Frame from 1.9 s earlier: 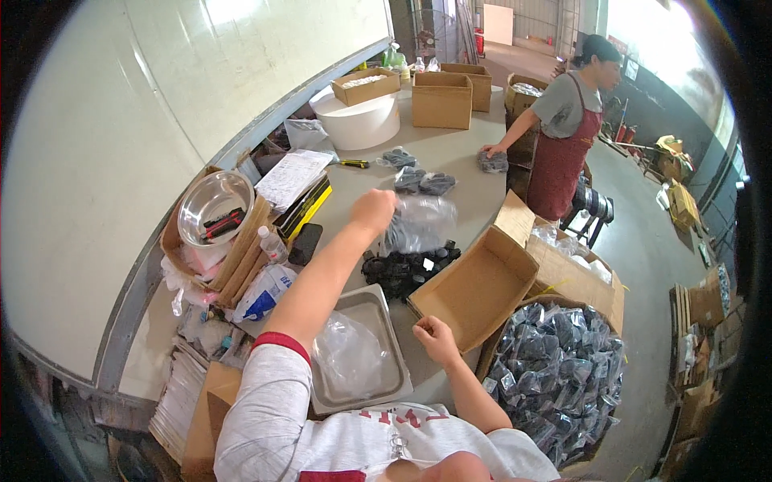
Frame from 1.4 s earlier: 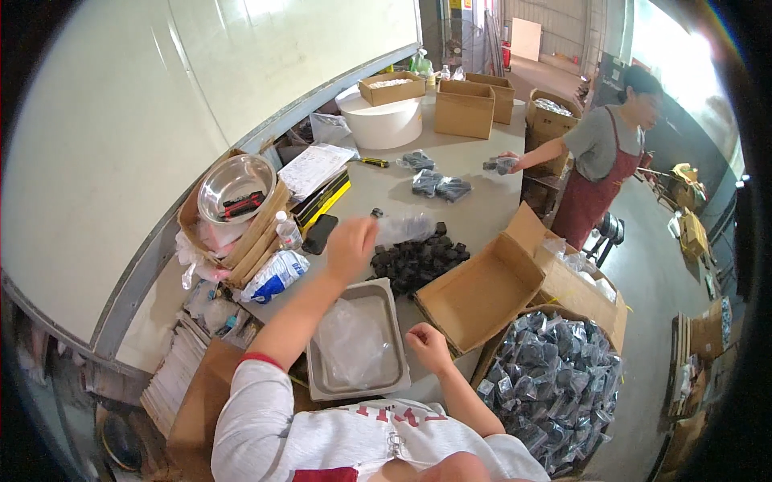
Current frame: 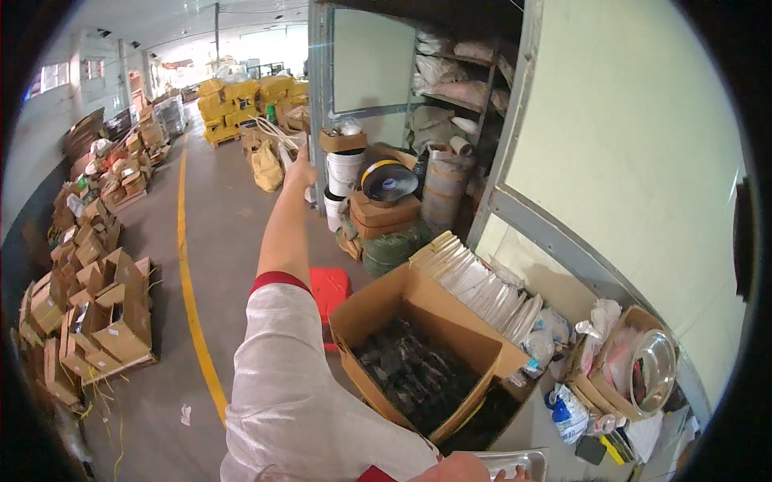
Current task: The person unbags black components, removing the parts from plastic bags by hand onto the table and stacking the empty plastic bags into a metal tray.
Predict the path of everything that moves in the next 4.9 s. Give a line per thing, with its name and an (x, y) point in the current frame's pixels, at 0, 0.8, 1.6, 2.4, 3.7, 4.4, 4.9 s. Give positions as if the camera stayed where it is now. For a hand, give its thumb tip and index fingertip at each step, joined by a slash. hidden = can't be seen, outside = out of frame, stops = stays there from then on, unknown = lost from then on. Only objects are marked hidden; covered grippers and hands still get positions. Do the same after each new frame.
clear plastic parts bag: hidden hidden hidden (481, 434) outside outside outside
left hand: (313, 170)/(306, 145) (413, 283)/(412, 279) (396, 343)/(404, 333) (488, 425)/(499, 421) outside/(566, 479) outside outside
right hand: (501, 475)/(519, 472) outside outside (482, 459)/(478, 460) outside outside outside

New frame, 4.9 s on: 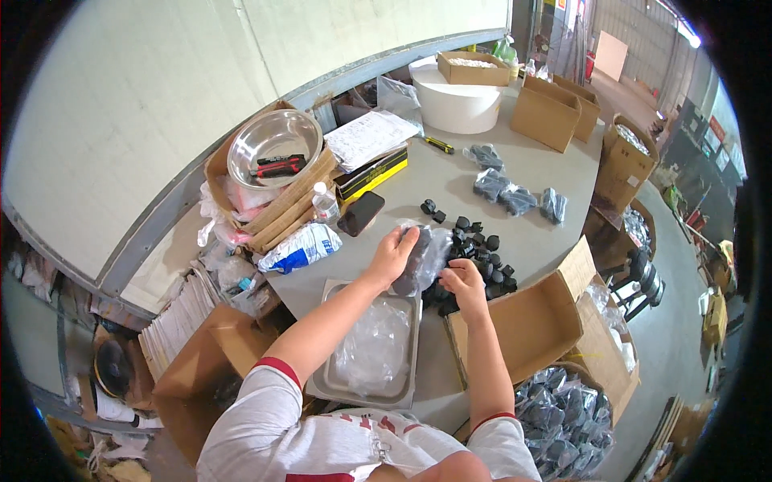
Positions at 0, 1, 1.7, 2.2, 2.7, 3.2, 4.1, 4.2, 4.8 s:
clear plastic parts bag: (422, 258) (379, 326) (400, 311) (364, 324) (372, 321) stops
clear plastic parts bag: hidden hidden hidden hidden (248, 392) (337, 375) (343, 385) stops
left hand: (417, 230)/(420, 234) (351, 317)/(337, 308) (253, 415)/(248, 407) (256, 407)/(255, 405) (241, 406)/(229, 396) (337, 383)/(331, 368) (335, 382)/(332, 379) (336, 383)/(333, 380) (325, 377)/(320, 377)
right hand: (447, 269)/(447, 267) (409, 315)/(412, 311) (380, 346)/(380, 324) (330, 353)/(327, 341) (259, 399)/(247, 371) (352, 384)/(349, 379) (359, 380)/(363, 374) stops

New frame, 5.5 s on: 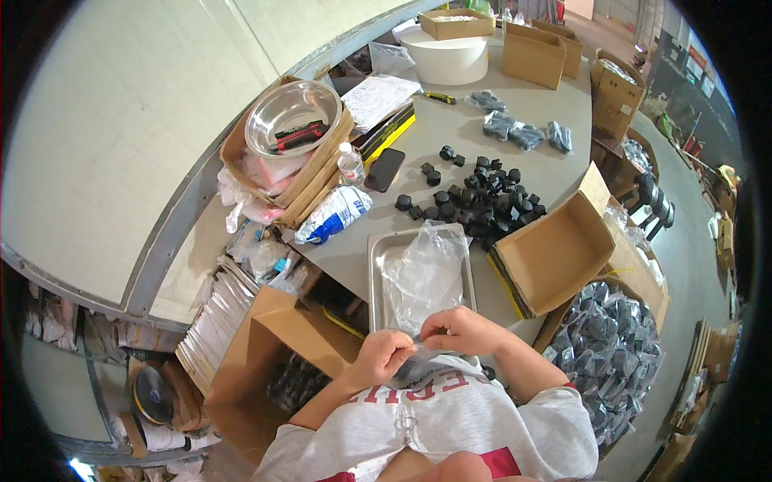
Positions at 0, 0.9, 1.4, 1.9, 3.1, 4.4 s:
clear plastic parts bag: (417, 359) (417, 357) (423, 340) (421, 312) (500, 193) (426, 277)
left hand: (413, 348)/(406, 344) (406, 336)/(401, 337) (419, 339)/(411, 331) (373, 304)/(373, 305) (285, 348)/(284, 346) (367, 380)/(363, 374)
right hand: (430, 344)/(430, 338) (437, 346)/(424, 340) (431, 328)/(435, 319) (459, 285)/(462, 280) (512, 174)/(513, 172) (439, 317)/(449, 315)

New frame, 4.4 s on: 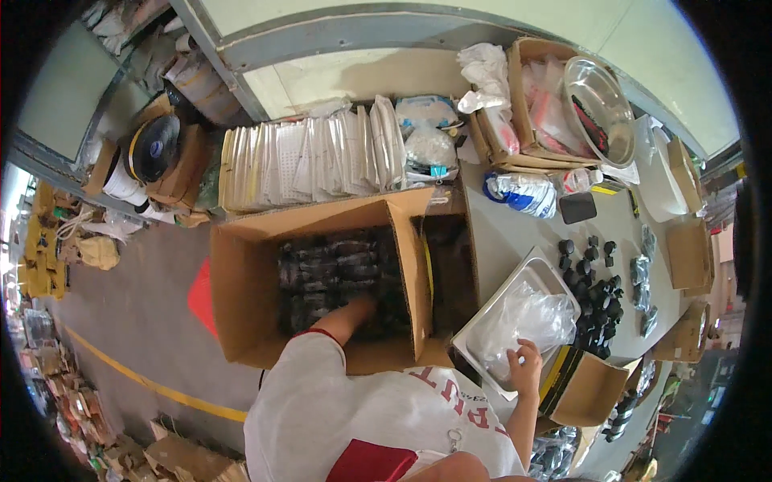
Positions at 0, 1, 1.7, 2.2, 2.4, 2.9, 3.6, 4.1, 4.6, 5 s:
clear plastic parts bag: (537, 323) (545, 338) (545, 338) (545, 338) (545, 338) (545, 338) hidden hidden hidden hidden
clear plastic parts bag: hidden (476, 338) (570, 363) (587, 368) (605, 342) (622, 330) (526, 322) (517, 325) (517, 325) (534, 331)
left hand: (374, 316)/(373, 306) (466, 305)/(463, 312) (545, 370)/(528, 375) (590, 346)/(574, 344) (593, 305)/(581, 308) (518, 296)/(512, 295) (351, 281)/(347, 270) (370, 290)/(366, 276) (400, 286)/(386, 268) (350, 291)/(359, 264)
right hand: (508, 355)/(515, 360) (505, 349)/(495, 315) (588, 358)/(585, 348) (604, 370)/(598, 358) (623, 355)/(617, 346) (639, 333)/(639, 330) (505, 355)/(511, 345) (496, 331)/(520, 313) (507, 325)/(530, 306) (487, 327)/(497, 309)

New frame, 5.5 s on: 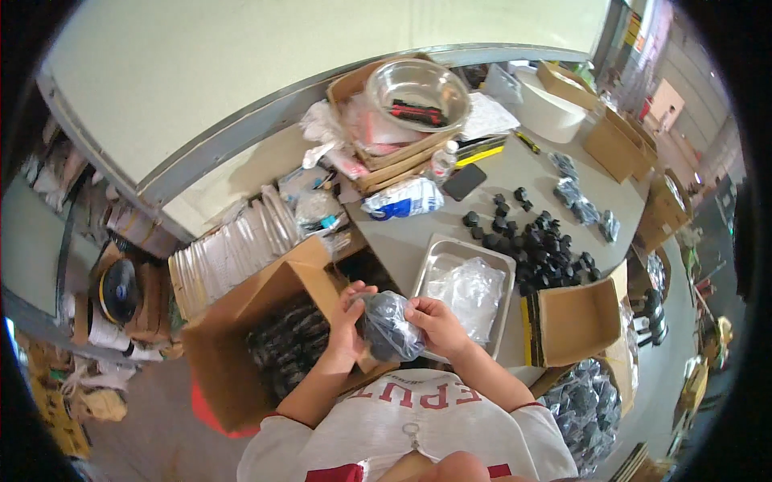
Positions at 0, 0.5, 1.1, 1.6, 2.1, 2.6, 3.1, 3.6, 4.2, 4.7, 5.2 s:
clear plastic parts bag: (390, 325) (480, 308) (536, 241) (565, 213) (554, 222) (549, 243) (525, 237) (534, 234) (531, 226) (540, 177) (456, 294)
left hand: (360, 301)/(362, 286) (460, 314)/(446, 278) (534, 223)/(522, 215) (556, 193)/(551, 192) (560, 202)/(555, 200) (542, 192)/(539, 209) (496, 218)/(497, 221) (501, 200)/(505, 214) (516, 192)/(517, 210) (532, 184)/(523, 183) (451, 362)/(461, 339)
right hand: (405, 311)/(401, 311) (509, 281)/(512, 285) (548, 276)/(544, 276) (498, 308)/(497, 308) (486, 309)/(485, 309) (547, 263)/(538, 250) (534, 247)/(533, 240) (545, 242)/(542, 244) (540, 232)/(532, 230) (518, 262)/(513, 260) (435, 304)/(443, 282)

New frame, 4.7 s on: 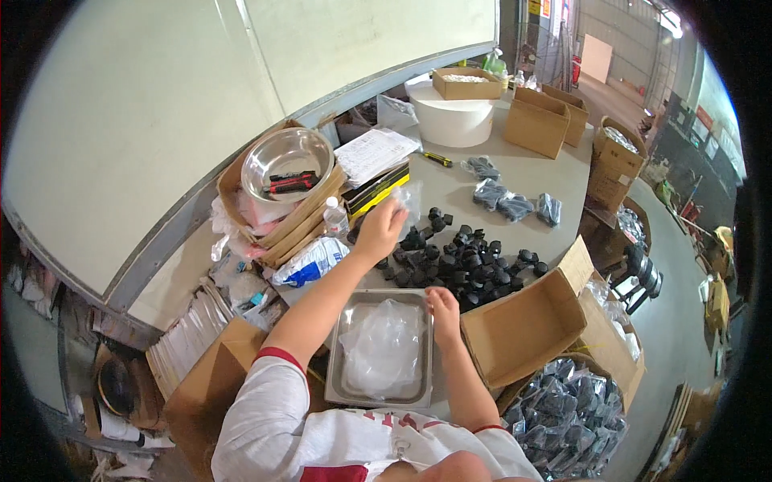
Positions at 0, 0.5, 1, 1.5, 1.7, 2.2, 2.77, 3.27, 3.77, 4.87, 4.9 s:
clear plastic parts bag: (404, 207) (368, 342) (401, 341) (370, 350) (354, 346) (381, 349) stops
clear plastic parts bag: hidden hidden hidden hidden hidden (239, 392) (338, 357) (376, 330) (419, 270) (451, 237) (451, 234)
left hand: (404, 215)/(397, 216) (388, 405)/(394, 381) (272, 394)/(270, 390) (342, 399)/(340, 397) (339, 411)/(341, 409) (233, 407)/(240, 376) (323, 350)/(332, 334) (372, 327)/(369, 308) (403, 245)/(407, 254) (442, 215)/(423, 219) (442, 213)/(423, 219)
right hand: (432, 291)/(427, 291) (359, 354)/(363, 330) (390, 355)/(389, 327) (365, 338)/(368, 332) (346, 362)/(345, 356) (296, 395)/(291, 371) (374, 352)/(371, 348) (430, 320)/(431, 325) (447, 283)/(453, 276) (492, 252)/(487, 258) (492, 252)/(487, 256)

